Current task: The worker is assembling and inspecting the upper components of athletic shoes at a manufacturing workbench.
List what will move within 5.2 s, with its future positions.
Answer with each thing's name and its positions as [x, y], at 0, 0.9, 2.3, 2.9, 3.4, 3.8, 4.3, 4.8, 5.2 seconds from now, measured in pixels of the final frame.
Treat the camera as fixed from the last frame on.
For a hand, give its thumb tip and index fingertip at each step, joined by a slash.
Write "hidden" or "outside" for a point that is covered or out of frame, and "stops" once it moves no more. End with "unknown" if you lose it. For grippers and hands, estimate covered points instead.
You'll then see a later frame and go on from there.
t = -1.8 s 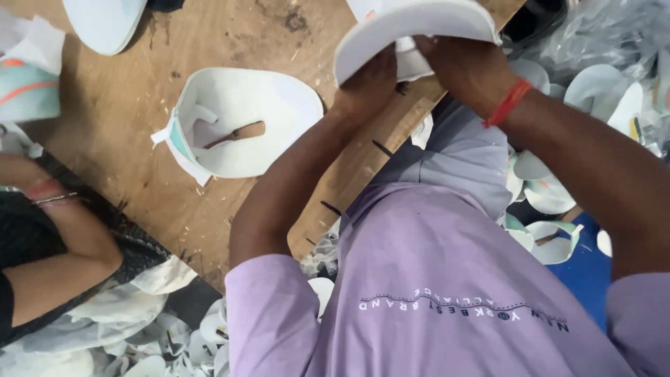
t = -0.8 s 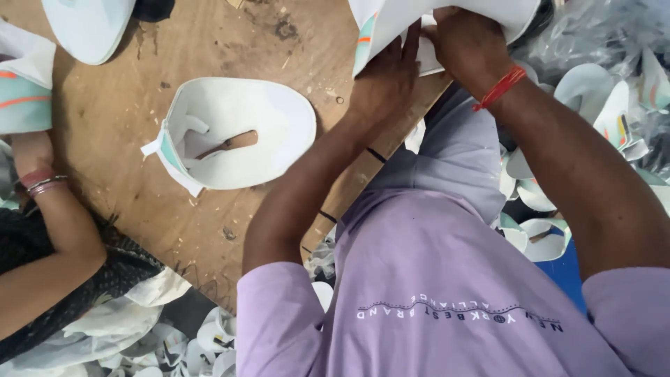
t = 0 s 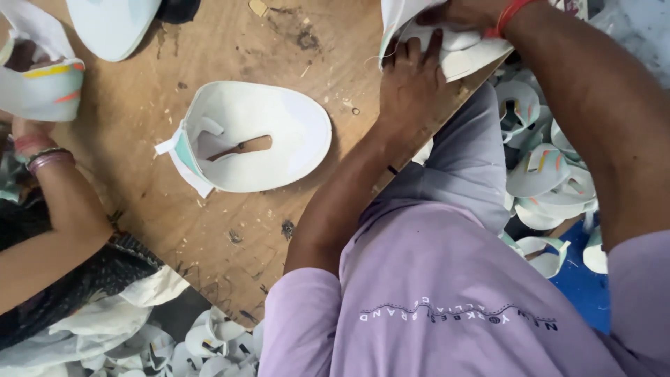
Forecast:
white and mint shoe upper with orange stripes: [434, 26] [453, 54] [431, 42] [438, 57] [464, 45] [469, 49] [386, 51] [394, 49] [405, 42]
left hand: [445, 70]/[438, 29] [437, 97]/[444, 67] [426, 51]/[429, 37] [433, 30]/[426, 26] [439, 67]/[445, 37] [453, 69]/[466, 51] [394, 48]/[399, 20] [401, 55]/[410, 28] [422, 63]/[425, 22]

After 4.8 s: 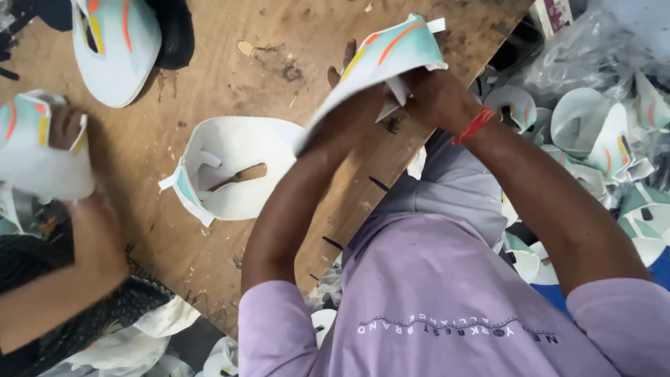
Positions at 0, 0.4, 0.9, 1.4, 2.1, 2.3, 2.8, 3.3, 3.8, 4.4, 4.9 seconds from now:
white and mint shoe upper with orange stripes: [372, 71] [380, 65] [389, 62] [397, 73] [382, 64] [418, 67] [450, 59] [448, 56] [449, 56] [447, 59] [414, 89]
left hand: [381, 76]/[386, 51] [400, 81]/[398, 44] [399, 54]/[399, 37] [403, 96]/[399, 66] [426, 95]/[415, 55] [413, 88]/[401, 44] [399, 98]/[395, 57] [398, 70]/[407, 47] [393, 89]/[402, 58] [417, 129]/[410, 80] [411, 153]/[408, 139]
right hand: [395, 100]/[390, 69] [414, 84]/[403, 59] [429, 88]/[420, 64] [413, 101]/[410, 73] [435, 57]/[430, 45] [420, 138]/[418, 136] [416, 71]/[401, 51] [401, 55]/[403, 31] [418, 71]/[405, 50] [419, 100]/[404, 89] [395, 105]/[383, 83]

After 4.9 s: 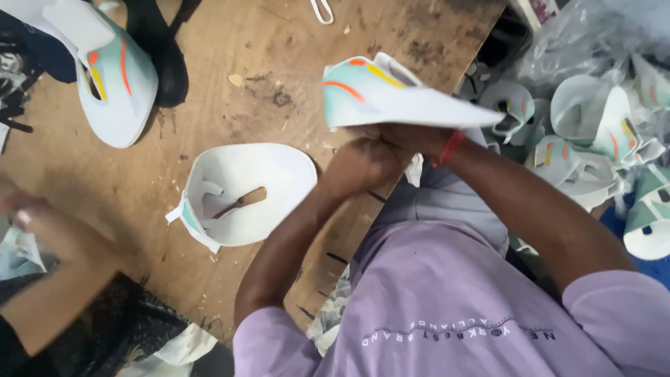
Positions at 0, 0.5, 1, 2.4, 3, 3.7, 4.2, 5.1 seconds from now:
white and mint shoe upper with orange stripes: [398, 99] [426, 55] [575, 161] stops
white and mint shoe upper with orange stripes: hidden hidden hidden [382, 107] [389, 123] [392, 72] [399, 146] [402, 158]
white shoe upper with mint heel: hidden hidden outside [248, 43] stops
left hand: [400, 162]/[396, 148] [371, 56]/[378, 31] outside [293, 82]/[292, 81] [329, 97]/[336, 70] [361, 206]/[332, 105] [388, 194]/[407, 163] [328, 64]/[315, 52]
right hand: [382, 117]/[367, 97] [369, 161]/[358, 150] [373, 135]/[394, 139] [429, 97]/[434, 59] [434, 97]/[432, 65] [410, 85]/[413, 61] [424, 114]/[411, 86] [422, 113]/[399, 97]

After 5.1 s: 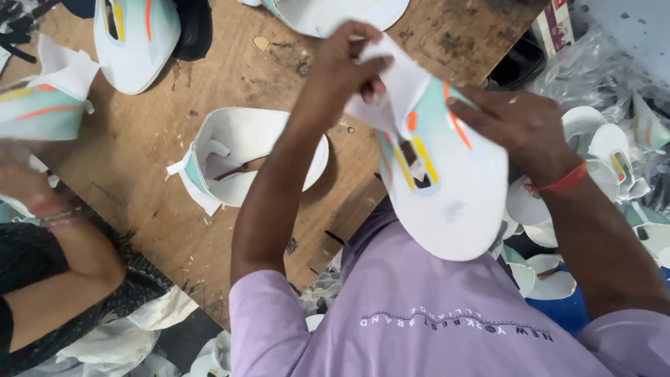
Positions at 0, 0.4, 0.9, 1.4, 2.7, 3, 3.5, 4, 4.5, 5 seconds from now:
white and mint shoe upper with orange stripes: [440, 157] [387, 74] [387, 79] [415, 53] [397, 49] [399, 53] [448, 51] [437, 82] [460, 77] [397, 50]
left hand: [383, 53]/[372, 39] [412, 136]/[427, 140] [406, 92]/[399, 67] [405, 93]/[397, 71] [423, 102]/[413, 80] [424, 90]/[414, 62] [430, 96]/[423, 82] [429, 100]/[424, 84] [426, 59]/[429, 33] [394, 80]/[399, 55]
right hand: [469, 115]/[451, 96] [442, 68]/[448, 55] [370, 120]/[360, 109] [408, 76]/[419, 52] [411, 79]/[406, 54] [402, 59]/[392, 54] [417, 71]/[416, 62] [420, 89]/[417, 59] [424, 94]/[420, 64] [437, 89]/[417, 61]

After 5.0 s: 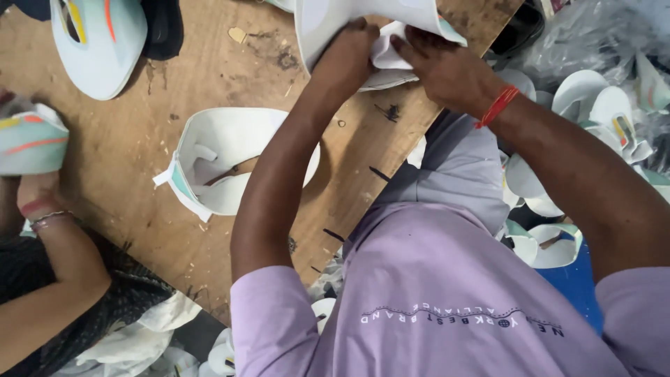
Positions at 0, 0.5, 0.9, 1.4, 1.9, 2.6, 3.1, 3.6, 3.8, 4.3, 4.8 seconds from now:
white and mint shoe upper with orange stripes: [372, 29] [383, 48] [395, 44] [408, 48] [402, 46] [429, 55] [431, 60] [338, 58] [342, 59] [364, 61] [355, 56]
left hand: [373, 61]/[375, 34] [369, 82]/[371, 72] [387, 57]/[381, 12] [397, 48]/[402, 17] [396, 49]/[398, 32] [419, 68]/[422, 30] [429, 56]/[437, 37] [357, 65]/[363, 30] [360, 59]/[367, 25] [369, 61]/[366, 33] [377, 48]/[385, 26]
right hand: [418, 68]/[394, 41] [396, 68]/[392, 37] [412, 69]/[400, 41] [421, 71]/[415, 41] [415, 79]/[415, 40] [433, 68]/[428, 37] [400, 73]/[397, 54] [378, 88]/[370, 36] [388, 81]/[373, 41] [392, 60]/[388, 38] [392, 54]/[386, 38]

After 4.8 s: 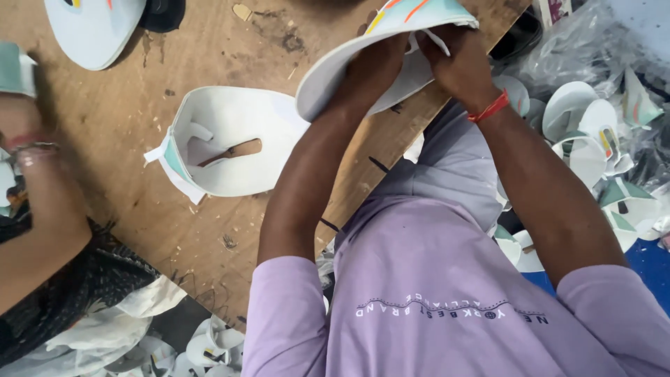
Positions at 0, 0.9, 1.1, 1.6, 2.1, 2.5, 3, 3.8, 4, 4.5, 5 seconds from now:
white and mint shoe upper with orange stripes: [379, 44] [385, 36] [397, 52] [376, 52] [389, 50] [402, 30] [468, 37] [462, 42] [464, 42] [467, 58] [454, 62]
left hand: [401, 39]/[412, 18] [409, 29]/[407, 6] [399, 59]/[406, 31] [385, 68]/[379, 33] [424, 115]/[417, 73] [425, 63]/[394, 22] [418, 95]/[396, 14] [384, 69]/[399, 32] [387, 83]/[405, 42] [421, 103]/[413, 46] [418, 148]/[409, 108]
right hand: [419, 46]/[415, 29] [429, 67]/[418, 41] [410, 97]/[416, 50] [411, 85]/[405, 53] [405, 83]/[407, 54] [440, 69]/[435, 67] [422, 60]/[414, 46] [401, 51]/[408, 20] [412, 50]/[410, 26] [434, 110]/[417, 83] [405, 77]/[393, 50]

